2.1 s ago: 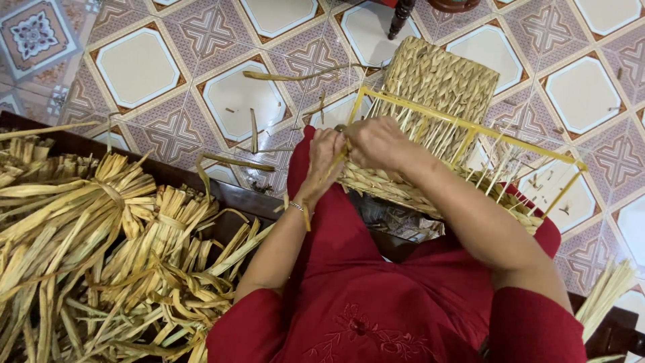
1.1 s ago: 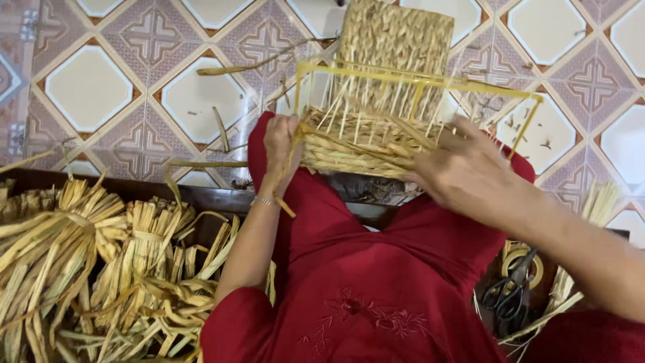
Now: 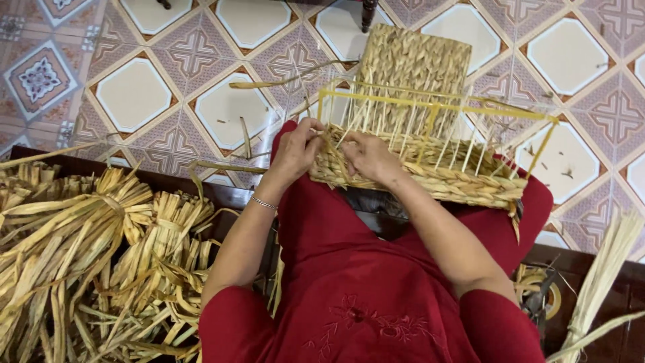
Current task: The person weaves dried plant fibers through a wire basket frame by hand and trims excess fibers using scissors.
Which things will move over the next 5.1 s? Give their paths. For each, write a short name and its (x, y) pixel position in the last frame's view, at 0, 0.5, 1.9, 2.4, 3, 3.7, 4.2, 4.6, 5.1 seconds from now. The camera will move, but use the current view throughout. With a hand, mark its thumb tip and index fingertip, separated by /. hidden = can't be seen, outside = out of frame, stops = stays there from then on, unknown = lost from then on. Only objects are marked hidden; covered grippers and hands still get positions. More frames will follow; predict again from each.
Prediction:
partly woven basket with yellow wire frame: (428, 153) (426, 150) (414, 148) (396, 147) (395, 149) (398, 144) stops
thin dried fiber strand: (338, 161) (332, 150) (390, 188) (423, 197) (438, 215) (444, 251) stops
long wide dried fiber strip: hidden hidden hidden (218, 242) (232, 236) (204, 243) (335, 195) (431, 211) (469, 244)
left hand: (319, 138)/(320, 127) (330, 134)/(334, 131) (335, 130)/(329, 120) (331, 124)/(330, 121) (227, 230)/(221, 228) (276, 227)/(259, 214) (212, 265)/(202, 246) (202, 248)/(190, 229) (453, 213)/(457, 232)
right hand: (343, 147)/(341, 144) (333, 150)/(327, 145) (359, 149)/(368, 148) (363, 163)/(375, 161) (361, 158)/(372, 158) (294, 210)/(288, 204) (501, 132)/(493, 130) outside/(635, 180) (522, 216)/(518, 200)

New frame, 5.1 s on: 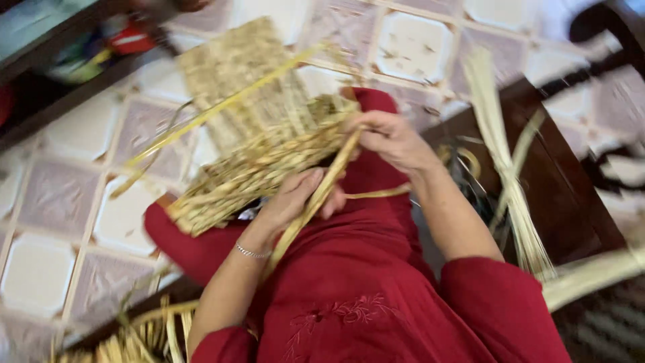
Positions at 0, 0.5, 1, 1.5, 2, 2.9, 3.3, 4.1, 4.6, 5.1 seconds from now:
long wide dried fiber strip: (314, 202) (338, 207) (332, 214) (317, 214) (322, 212) (334, 224) (335, 224) (280, 236) (266, 238) (236, 222)
large dark metal scissors: (460, 173) (458, 172) (454, 176) (375, 174) (360, 179) (365, 189) (365, 188) (445, 157) (449, 169) (438, 176)
left hand: (321, 172)/(340, 182) (343, 173)/(343, 169) (337, 161)/(334, 159) (323, 155)/(324, 150) (322, 157)/(318, 161) (334, 163)/(338, 169) (335, 163)/(339, 170) (302, 165)/(294, 166) (299, 165)/(290, 140) (299, 195)/(295, 172)
right hand: (364, 134)/(352, 125) (452, 190)/(459, 188) (453, 196)/(477, 185) (376, 208)/(386, 165) (362, 216)/(370, 172) (361, 219)/(370, 176) (361, 216)/(370, 176) (437, 170)/(451, 152) (444, 184)/(461, 179) (348, 156)/(349, 158)

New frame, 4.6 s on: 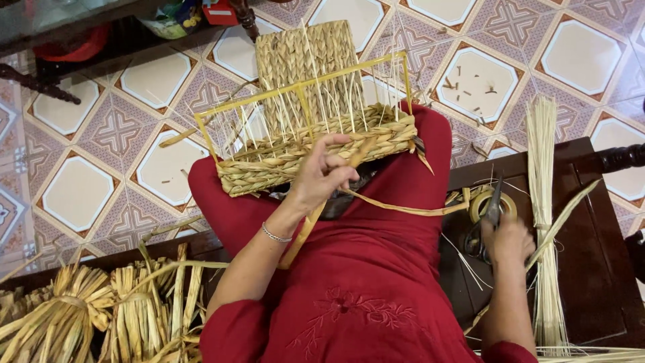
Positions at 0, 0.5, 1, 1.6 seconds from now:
long wide dried fiber strip: (307, 224) (285, 201) (247, 198) (254, 219)
left hand: (350, 166)/(347, 141) (341, 194)/(342, 172) (309, 188)/(313, 174) (307, 209)/(307, 217)
right hand: (482, 225)/(502, 224) (401, 169)/(401, 171) (380, 178)/(371, 157) (367, 176)/(364, 173)

